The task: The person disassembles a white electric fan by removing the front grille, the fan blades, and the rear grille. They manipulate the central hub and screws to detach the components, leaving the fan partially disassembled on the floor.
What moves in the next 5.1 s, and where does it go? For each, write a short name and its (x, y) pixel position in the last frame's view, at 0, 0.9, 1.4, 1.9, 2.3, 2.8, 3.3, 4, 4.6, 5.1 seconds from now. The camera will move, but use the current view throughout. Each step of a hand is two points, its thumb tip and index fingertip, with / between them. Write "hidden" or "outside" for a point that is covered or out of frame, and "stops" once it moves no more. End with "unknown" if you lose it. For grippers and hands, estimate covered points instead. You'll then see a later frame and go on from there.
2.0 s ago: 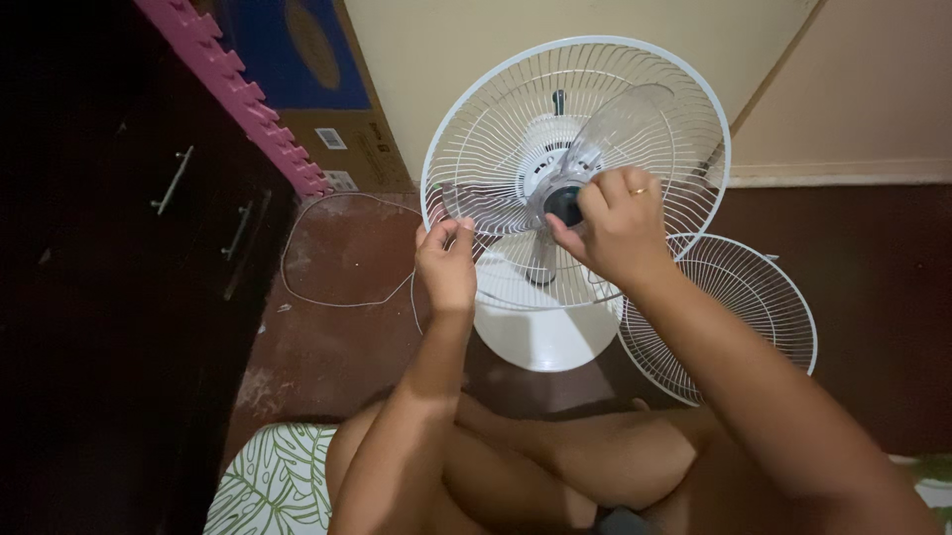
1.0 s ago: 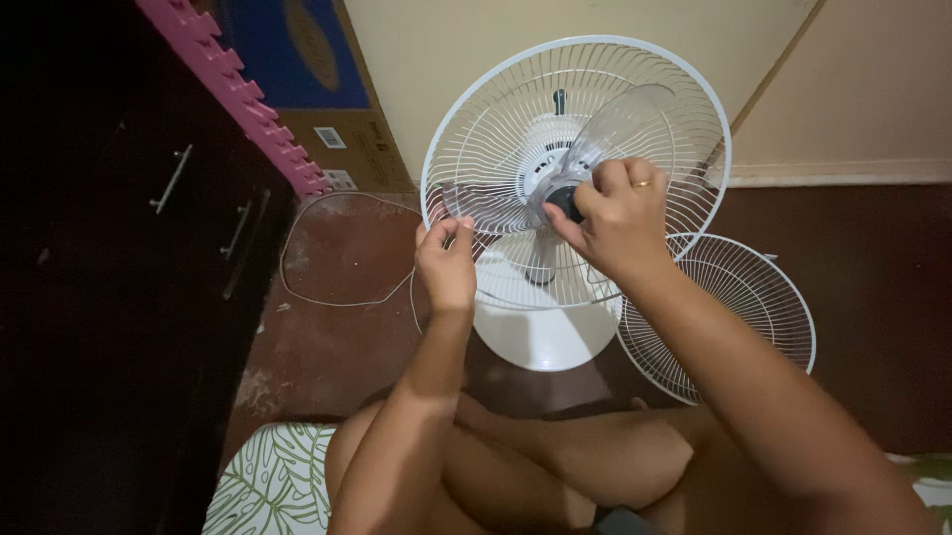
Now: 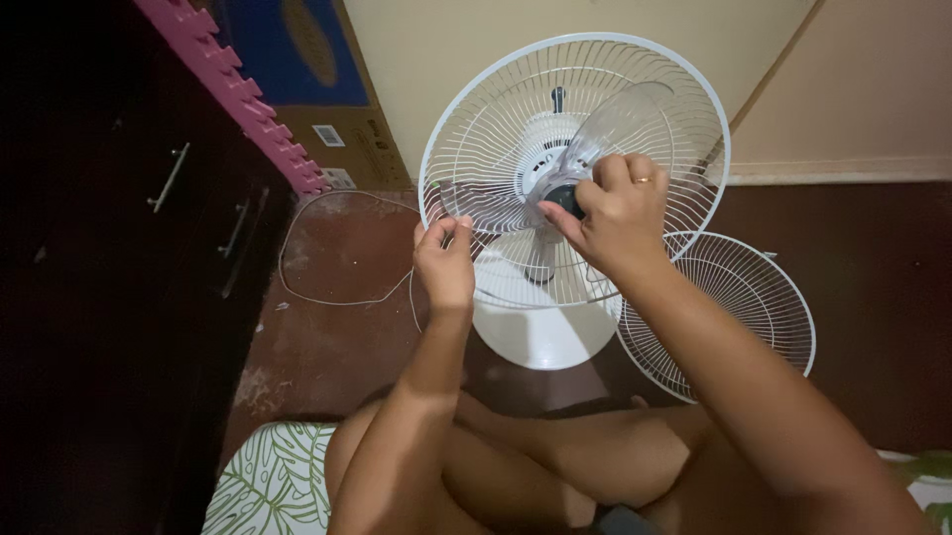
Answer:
black blade cap: (564, 202) (564, 202) (564, 204) (566, 204) (565, 203) (525, 336) (557, 328) (564, 326) (564, 327) (572, 329)
right hand: (546, 214)/(583, 198) (546, 232)/(593, 200) (573, 230)/(568, 199) (549, 237)/(594, 210) (566, 229)/(584, 201) (547, 363)/(547, 338) (560, 336)/(563, 331) (566, 333)/(571, 327) (568, 334)/(572, 327) (721, 154)/(748, 129)

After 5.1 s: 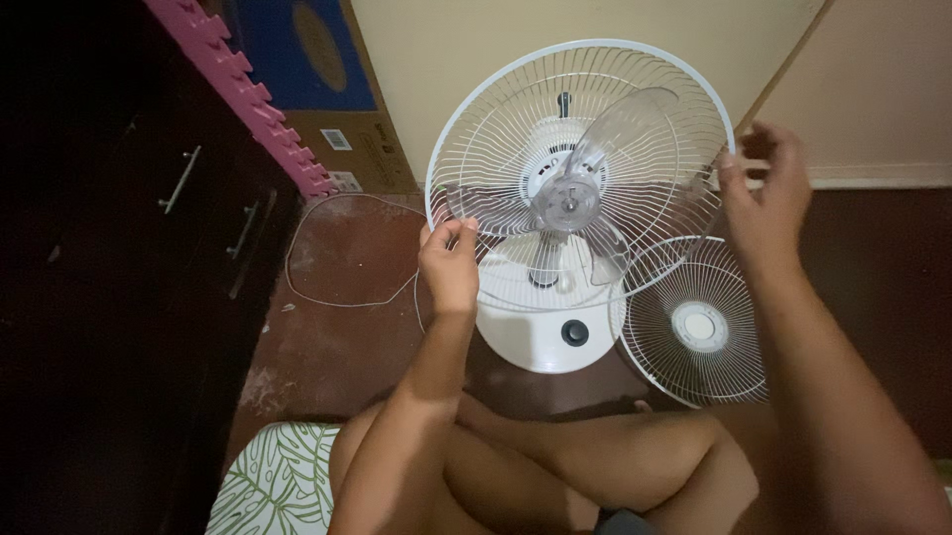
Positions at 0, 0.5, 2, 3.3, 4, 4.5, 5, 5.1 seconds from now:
clear plastic fan blade: (567, 202) (567, 202) (572, 203) (581, 228) (576, 273) (579, 285) stops
left hand: (473, 222)/(471, 229) (474, 221)/(471, 227) (565, 219)/(561, 179) (577, 235)/(577, 197) (579, 280)/(581, 245) (579, 295)/(576, 256) (534, 312)/(523, 312) (539, 356)/(536, 361)
right hand: (728, 159)/(755, 135) (711, 162)/(705, 154) (713, 164)/(706, 160) (713, 163)/(708, 159) (723, 203)/(721, 203) (612, 289)/(602, 270) (616, 284)/(606, 271) (616, 282)/(606, 271)

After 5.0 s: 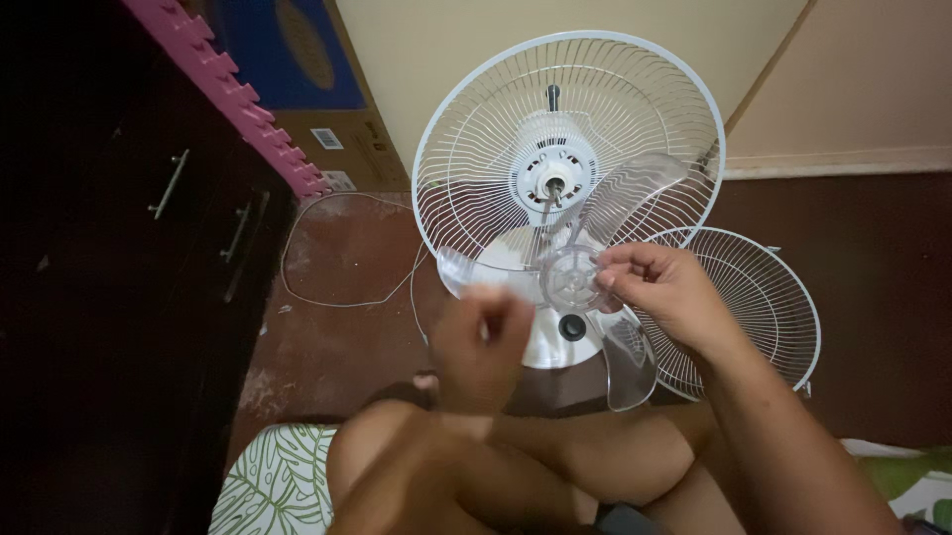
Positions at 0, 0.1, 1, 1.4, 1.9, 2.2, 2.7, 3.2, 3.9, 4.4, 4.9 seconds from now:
clear plastic fan blade: (574, 278) (575, 277) (560, 295) (518, 302) (304, 274) (351, 260) (424, 289) (435, 311) (436, 324) stops
left hand: (524, 306)/(514, 306) (531, 351)/(529, 355) (541, 315)/(544, 303) (497, 324)/(497, 314) (288, 295)/(307, 303) (337, 267)/(352, 277) (417, 291)/(428, 301) (426, 314)/(442, 321) (425, 324)/(437, 330) (422, 317)/(438, 332) (432, 323)/(445, 326)
right hand: (607, 276)/(597, 263) (607, 274)/(597, 263) (693, 200)/(695, 195) (704, 164)/(719, 160) (712, 165)/(718, 173) (712, 164)/(722, 170) (712, 164)/(723, 173) (712, 163)/(722, 169) stops

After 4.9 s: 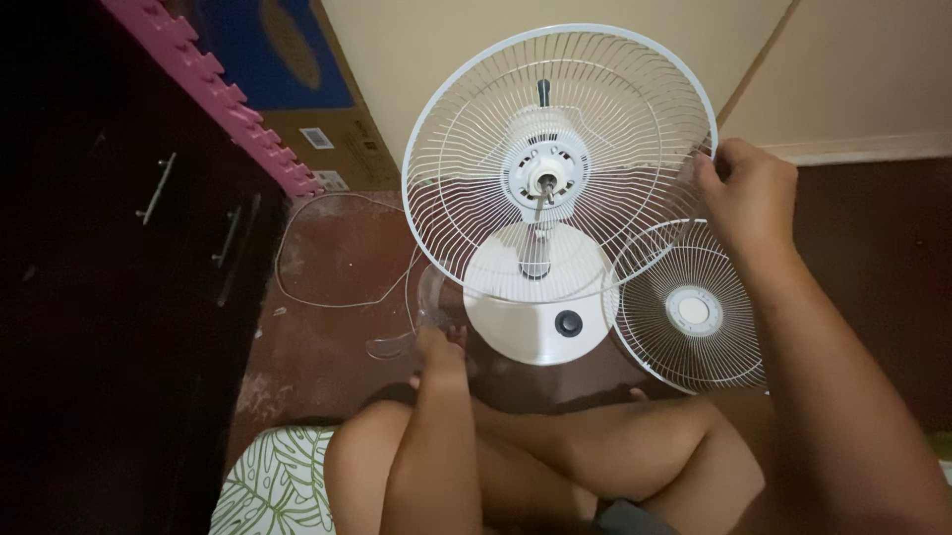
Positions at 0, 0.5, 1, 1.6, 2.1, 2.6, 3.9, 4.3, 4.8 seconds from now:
left hand: (425, 322)/(438, 325) (382, 222)/(387, 214) (417, 167)/(411, 143) (411, 166)/(418, 144) stops
right hand: (700, 160)/(710, 160) (695, 158)/(709, 163) (696, 161)/(705, 167) (668, 174)/(715, 137) (523, 216)/(557, 167) (529, 199)/(548, 167) (539, 201)/(542, 165) (531, 210)/(552, 154) (529, 201)/(543, 164)

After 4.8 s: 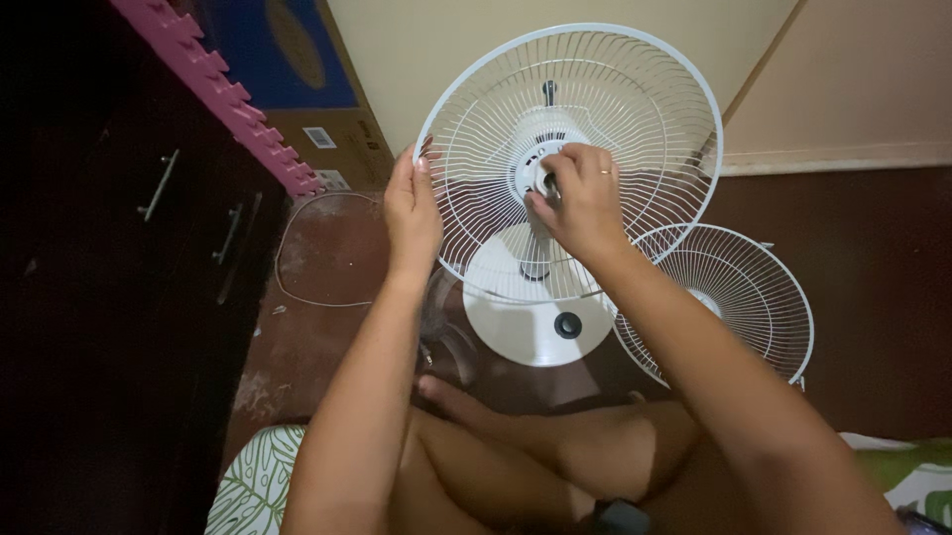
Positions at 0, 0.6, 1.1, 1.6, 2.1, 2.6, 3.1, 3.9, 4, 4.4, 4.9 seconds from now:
right hand: (533, 201)/(548, 165) (548, 201)/(575, 182) (540, 202)/(567, 164) (557, 205)/(541, 163) (541, 202)/(565, 162) (547, 201)/(557, 153) (534, 200)/(541, 166) (530, 200)/(539, 163) (531, 197)/(534, 166) (541, 205)/(573, 174) (532, 197)/(537, 165)

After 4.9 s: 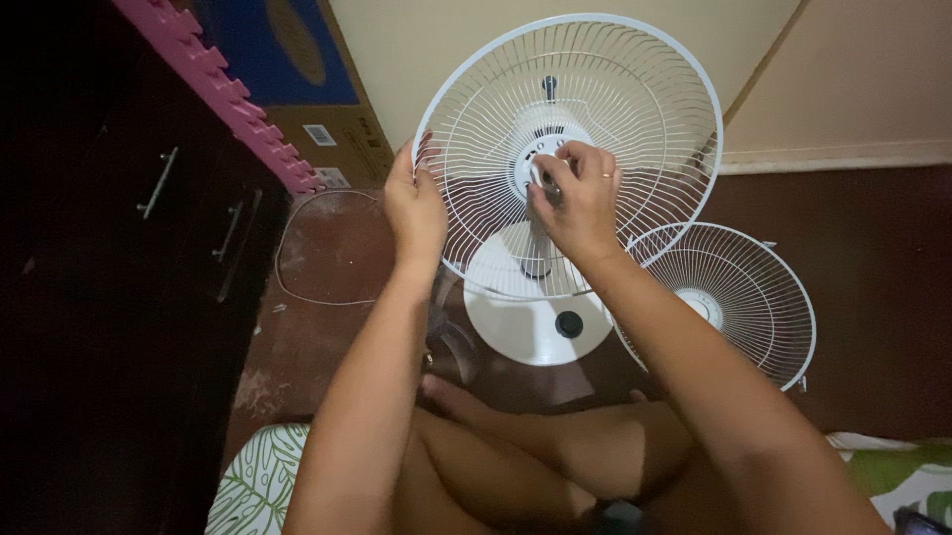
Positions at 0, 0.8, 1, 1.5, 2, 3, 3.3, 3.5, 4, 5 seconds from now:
right hand: (533, 194)/(538, 162) (532, 194)/(541, 161) (532, 200)/(566, 148) (535, 199)/(562, 155) (541, 206)/(581, 168) (538, 209)/(575, 172) (532, 196)/(560, 154) (530, 192)/(545, 157) (537, 201)/(569, 161) (531, 192)/(556, 155)

